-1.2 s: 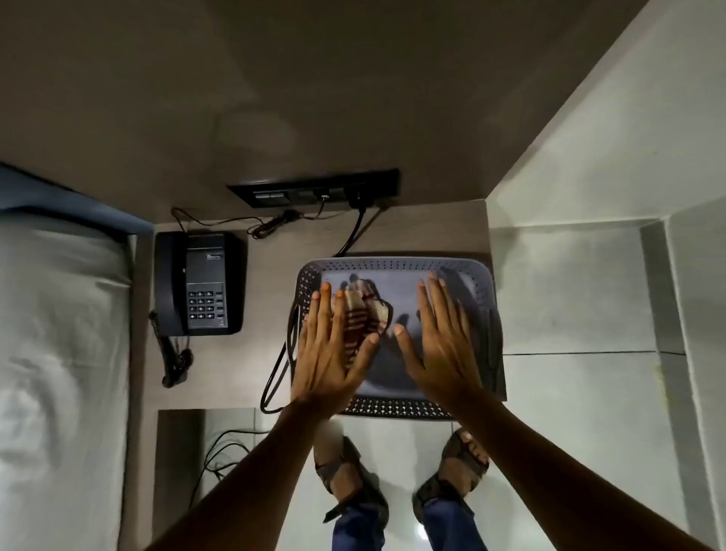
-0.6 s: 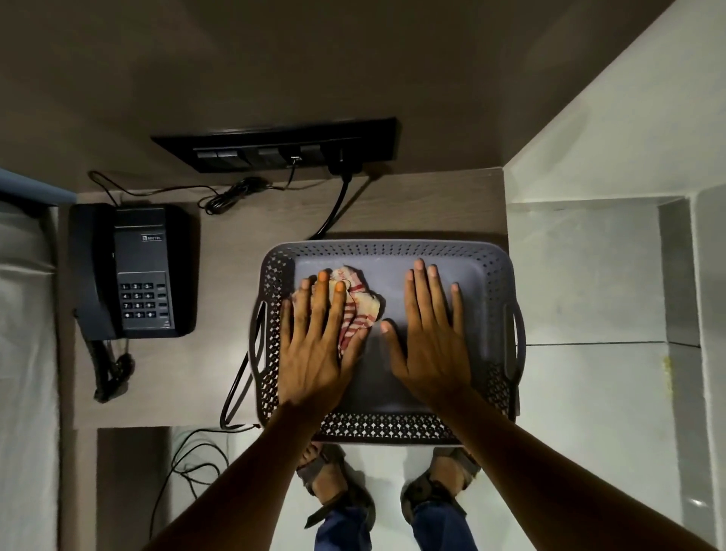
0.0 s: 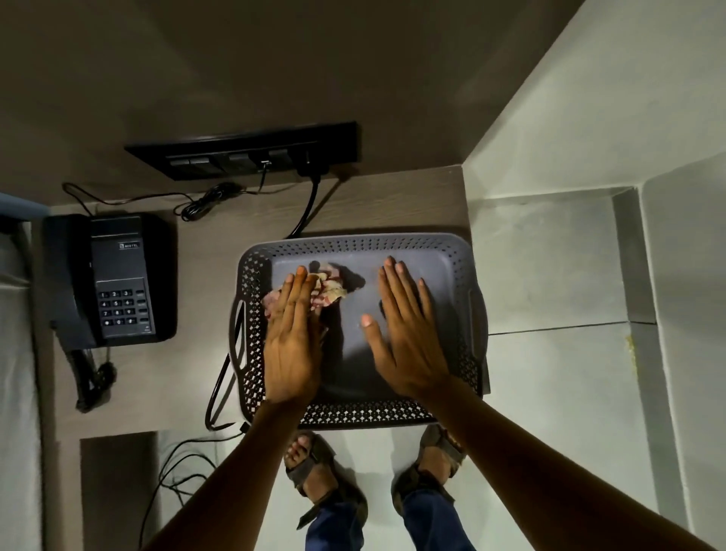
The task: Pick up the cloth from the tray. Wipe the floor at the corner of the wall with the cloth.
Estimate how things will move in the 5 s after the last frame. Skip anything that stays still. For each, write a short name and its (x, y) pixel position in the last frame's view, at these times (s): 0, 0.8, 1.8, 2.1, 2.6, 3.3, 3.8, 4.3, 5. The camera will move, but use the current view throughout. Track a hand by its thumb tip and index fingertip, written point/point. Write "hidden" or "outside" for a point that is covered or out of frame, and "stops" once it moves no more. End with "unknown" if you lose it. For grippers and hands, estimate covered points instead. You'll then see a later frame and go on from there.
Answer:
red and white checked cloth: (309, 295) (682, 392) (618, 351) (610, 351) (615, 366) (616, 352) (618, 368) (616, 347) (622, 361)
left hand: (315, 314)/(301, 275) (676, 412)/(678, 359) (635, 359)/(636, 337) (629, 371)/(631, 352) (629, 385)/(638, 371) (632, 369)/(636, 355) (622, 386)/(636, 377) (626, 361)/(634, 350) (630, 378)/(640, 366)
right hand: (368, 310)/(386, 266) (701, 420)/(721, 365) (603, 417)/(625, 401) (596, 417)/(624, 401) (596, 416)/(629, 404) stops

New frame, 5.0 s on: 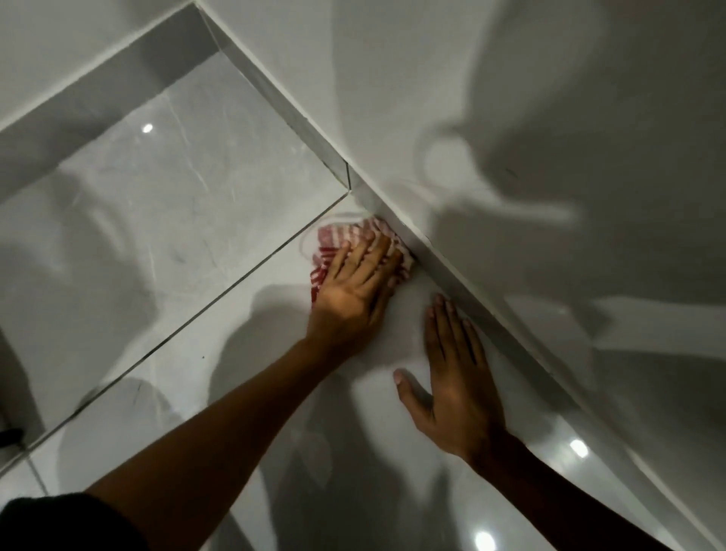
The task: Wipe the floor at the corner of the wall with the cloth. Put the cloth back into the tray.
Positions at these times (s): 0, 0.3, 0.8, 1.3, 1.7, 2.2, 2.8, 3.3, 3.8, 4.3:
red and white checked cloth: (358, 257) (348, 246) (369, 270) (360, 264) (347, 251) (348, 250) (383, 306) hidden hidden hidden
left hand: (387, 275)/(390, 244) (385, 265)/(384, 234) (392, 296)/(407, 270) (387, 294)/(399, 262) (384, 270)/(382, 237) (377, 268)/(372, 237) (357, 319)/(381, 276) unknown
right hand: (398, 367)/(437, 310) (398, 367)/(437, 311) (396, 367)/(435, 308) (398, 366)/(438, 309) (395, 367)/(441, 309) (396, 367)/(438, 309) (412, 418)/(464, 319) unknown

